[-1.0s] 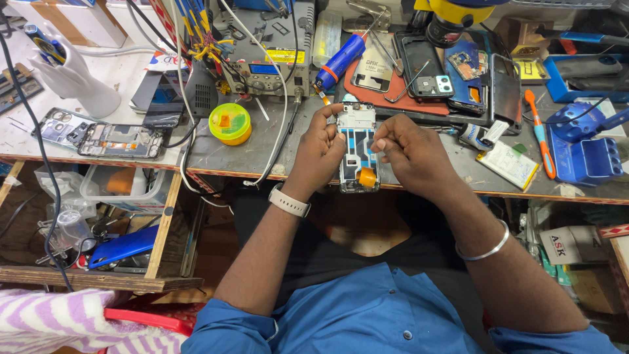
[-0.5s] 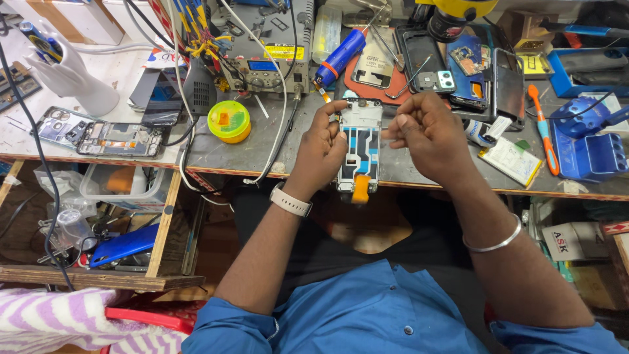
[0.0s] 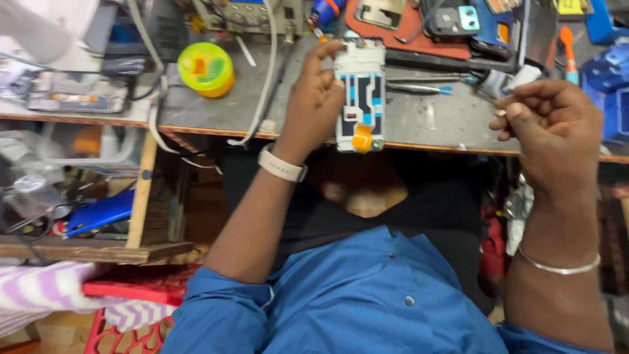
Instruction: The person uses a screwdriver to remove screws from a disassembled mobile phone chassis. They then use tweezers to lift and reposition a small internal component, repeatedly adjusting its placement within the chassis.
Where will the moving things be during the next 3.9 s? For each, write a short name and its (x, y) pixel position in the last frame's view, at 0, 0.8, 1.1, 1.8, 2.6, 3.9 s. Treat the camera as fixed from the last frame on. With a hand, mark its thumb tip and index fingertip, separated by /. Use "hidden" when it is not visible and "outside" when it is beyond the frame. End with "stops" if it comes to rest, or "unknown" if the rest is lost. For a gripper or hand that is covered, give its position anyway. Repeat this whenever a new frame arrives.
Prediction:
right hand: (512, 105)/(517, 95) (462, 83)/(476, 58) (378, 87)/(378, 69) (374, 85)/(379, 79) (380, 84)/(381, 75) (402, 105)/(413, 103)

